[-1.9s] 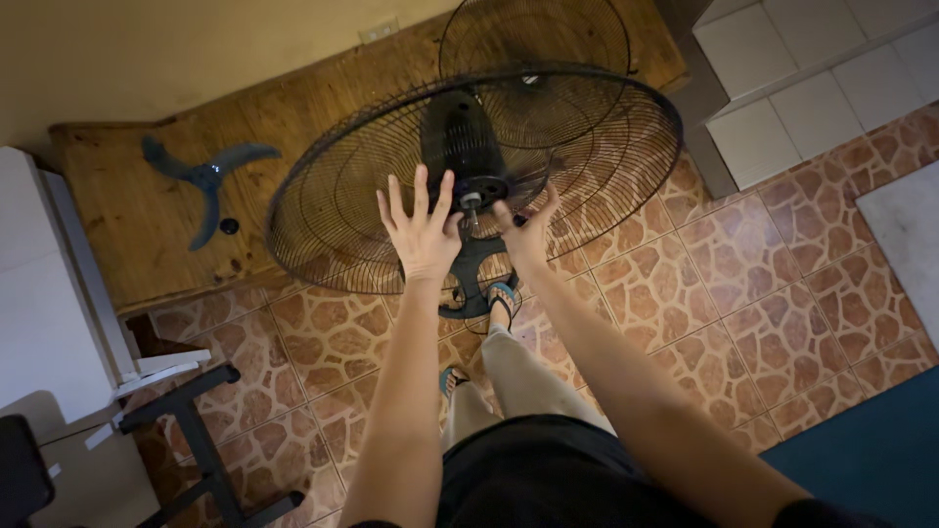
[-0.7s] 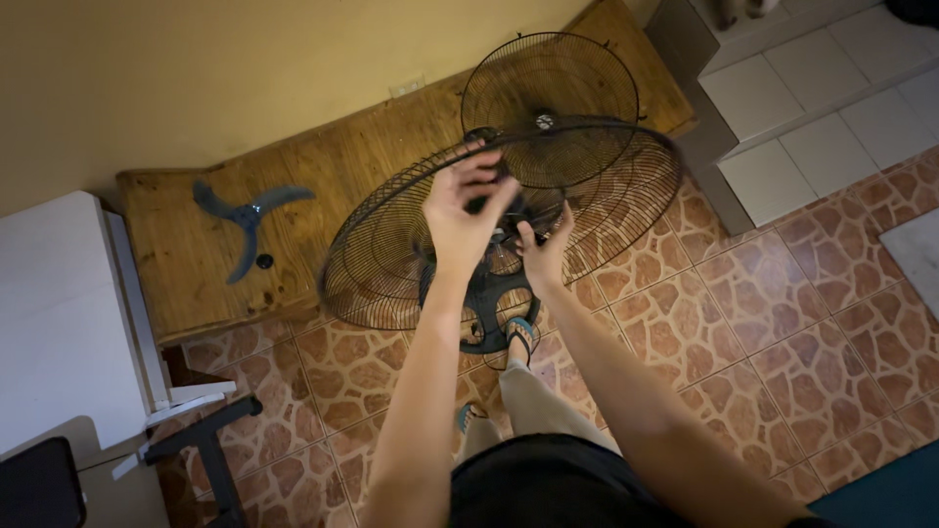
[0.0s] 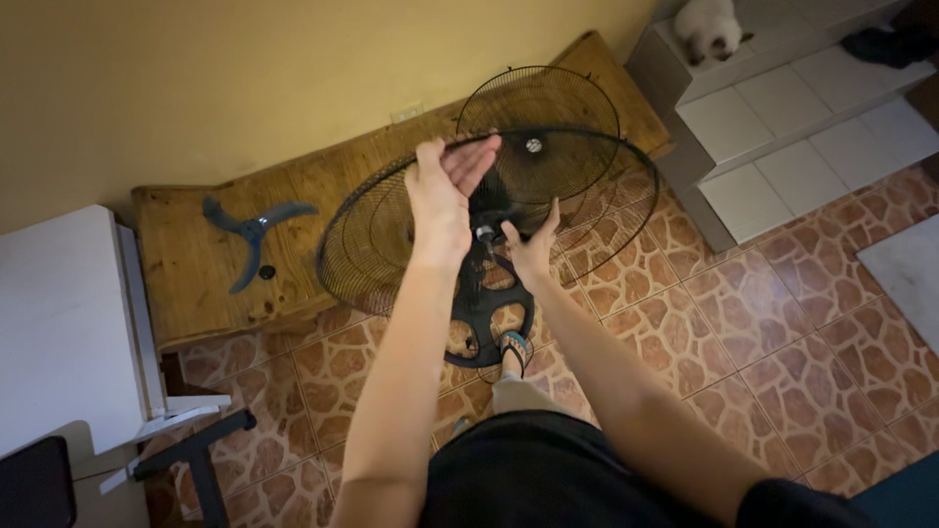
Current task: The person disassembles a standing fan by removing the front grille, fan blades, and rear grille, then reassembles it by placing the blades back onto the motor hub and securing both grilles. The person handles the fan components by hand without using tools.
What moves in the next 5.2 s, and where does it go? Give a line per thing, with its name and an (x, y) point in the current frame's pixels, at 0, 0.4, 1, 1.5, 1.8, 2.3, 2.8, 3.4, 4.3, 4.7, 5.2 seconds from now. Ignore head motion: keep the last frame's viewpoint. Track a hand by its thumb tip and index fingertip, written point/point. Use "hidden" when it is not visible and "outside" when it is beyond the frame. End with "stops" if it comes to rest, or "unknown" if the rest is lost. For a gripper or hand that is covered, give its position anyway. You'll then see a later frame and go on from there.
large black wire rear fan grille: (489, 223) (488, 217) (489, 216) (487, 214) (486, 209) (488, 212) (480, 216) (481, 210) (478, 213) (472, 203) (479, 203)
black plastic grille lock nut: hidden hidden hidden (501, 249) (500, 246) (497, 239) (497, 243) (497, 242) (493, 244) (487, 239) (493, 230)
left hand: (430, 141)/(466, 146) (422, 115)/(457, 116) (413, 133)/(451, 132) (430, 121)/(462, 118) (426, 109)/(460, 108) (434, 119)/(455, 117) (410, 132)/(452, 126) (408, 109)/(447, 109) (397, 123)/(434, 122) (369, 107)/(409, 111) (465, 224)/(455, 219)
right hand: (504, 225)/(556, 199) (501, 222)/(562, 201) (499, 218)/(555, 214) (503, 218)/(494, 232) (502, 216)/(493, 237) (502, 204)/(492, 227) (494, 207)/(491, 229) (497, 204)/(501, 229) (484, 212)/(491, 231) (477, 206)/(509, 223) (486, 199)/(493, 212)

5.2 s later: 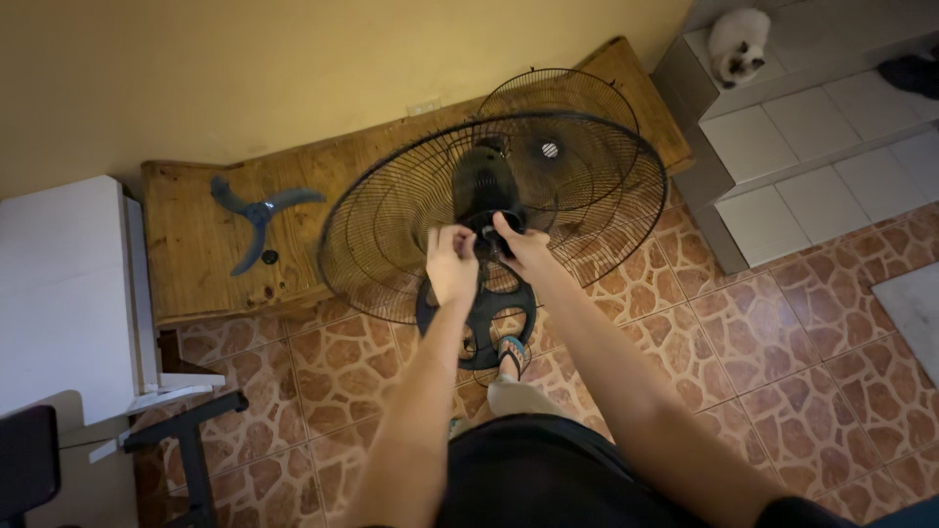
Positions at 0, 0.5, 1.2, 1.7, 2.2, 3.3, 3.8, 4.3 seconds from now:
black plastic grille lock nut: (503, 246) (519, 256) (541, 258) (492, 337) hidden (478, 334) (478, 324) hidden
left hand: (475, 240)/(466, 234) (472, 233)/(493, 236) (480, 239)/(491, 247) (463, 246)/(475, 247) (457, 221)/(473, 232) (459, 219)/(475, 233) (466, 227)/(472, 240) (482, 235)/(462, 253)
right hand: (499, 215)/(505, 227) (515, 222)/(514, 240) (525, 246)/(521, 248) (482, 287)/(470, 286) (482, 267)/(485, 250) (472, 307)/(481, 293) (473, 297)/(482, 283) (469, 298)/(479, 284)

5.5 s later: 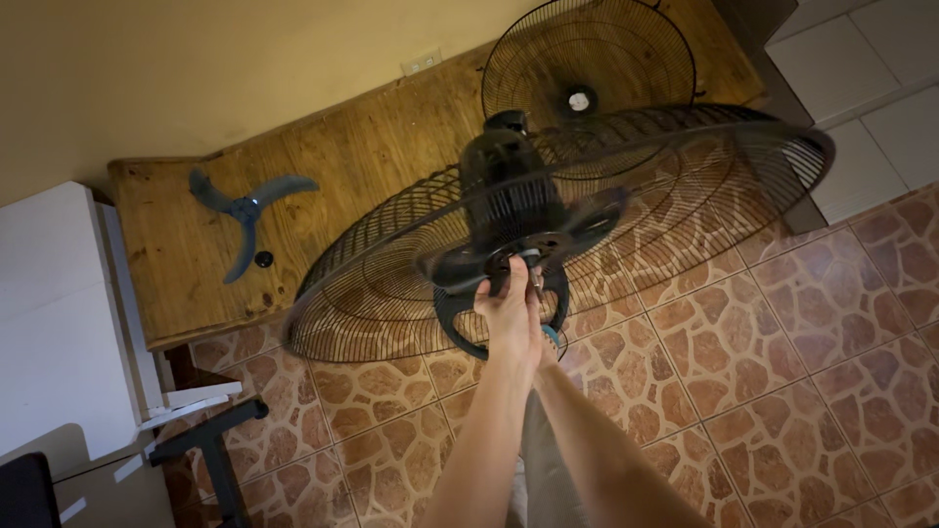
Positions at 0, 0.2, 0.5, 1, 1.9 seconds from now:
large black wire rear fan grille: (546, 238) (547, 230) (555, 228) (541, 231) (545, 203)
left hand: (516, 263)/(491, 275) (513, 257)/(491, 269) (519, 257)/(495, 274) (512, 259)/(493, 273) (516, 236)/(501, 247)

